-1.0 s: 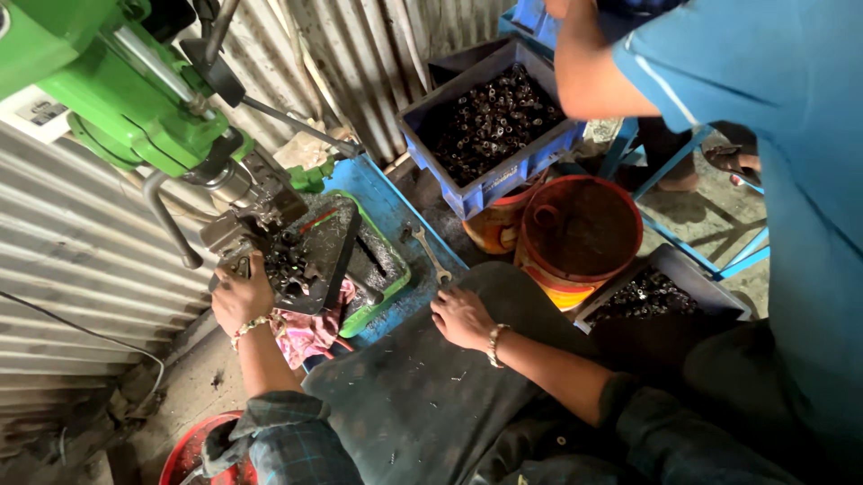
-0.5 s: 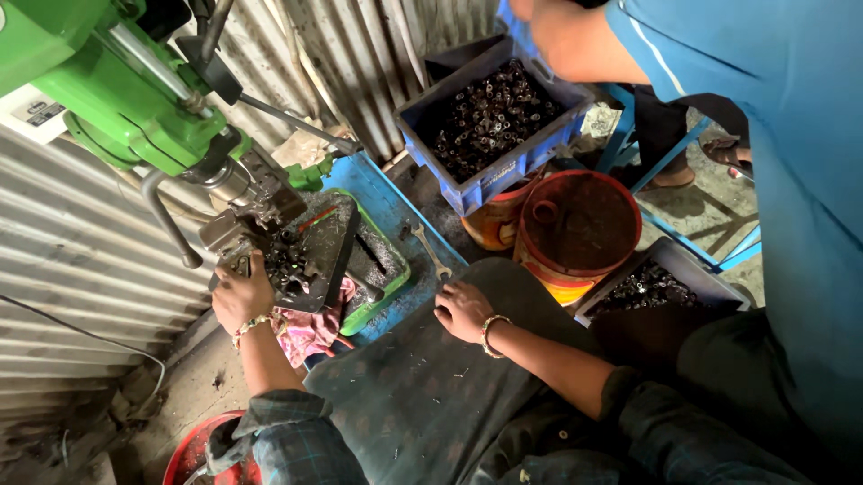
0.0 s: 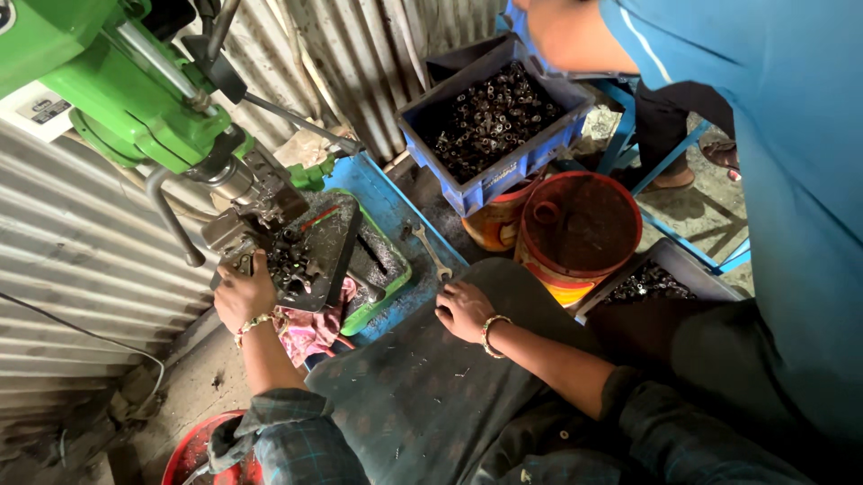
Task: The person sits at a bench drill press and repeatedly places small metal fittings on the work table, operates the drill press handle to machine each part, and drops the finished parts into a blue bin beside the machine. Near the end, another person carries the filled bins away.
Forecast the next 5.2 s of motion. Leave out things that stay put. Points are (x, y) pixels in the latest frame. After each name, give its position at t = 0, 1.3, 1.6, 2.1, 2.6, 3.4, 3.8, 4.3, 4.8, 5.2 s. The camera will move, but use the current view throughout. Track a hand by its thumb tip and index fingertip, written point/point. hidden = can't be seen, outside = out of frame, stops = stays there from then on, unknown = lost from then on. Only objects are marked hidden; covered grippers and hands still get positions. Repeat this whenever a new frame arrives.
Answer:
left hand: (261, 250)/(232, 271) (262, 250)/(224, 268) (263, 249)/(221, 266) (263, 250)/(226, 268) (263, 250)/(221, 265) (264, 251)/(226, 267) (264, 250)/(228, 267) (265, 251)/(230, 268) (265, 250)/(231, 269) (253, 257)/(212, 264)
right hand: (438, 311)/(443, 308) (438, 311)/(444, 308) (438, 310)/(445, 308) (438, 311)/(445, 308) (439, 311)/(444, 309) (438, 311)/(444, 309) (426, 328)/(434, 325) (424, 326)/(432, 324) (429, 321)/(437, 319) (422, 325)/(429, 321)

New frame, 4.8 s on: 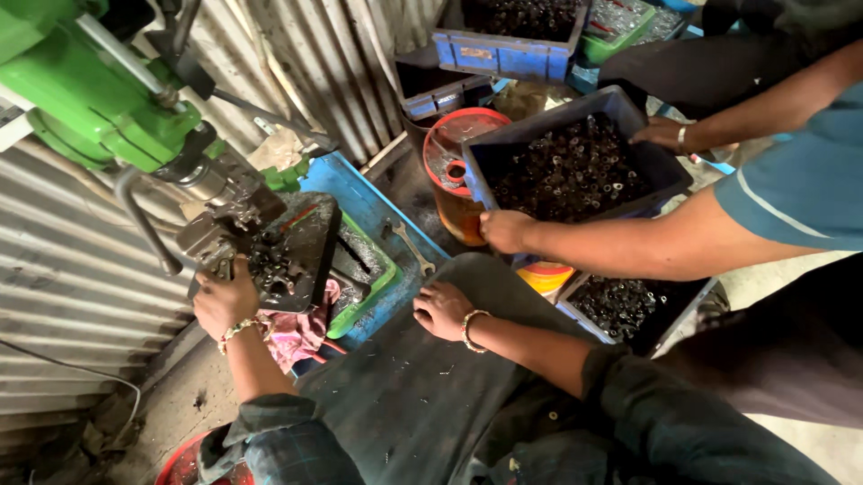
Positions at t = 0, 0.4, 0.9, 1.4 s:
left hand: (242, 254)/(207, 276) (231, 263)/(187, 272) (226, 269)/(177, 280) (227, 263)/(182, 286)

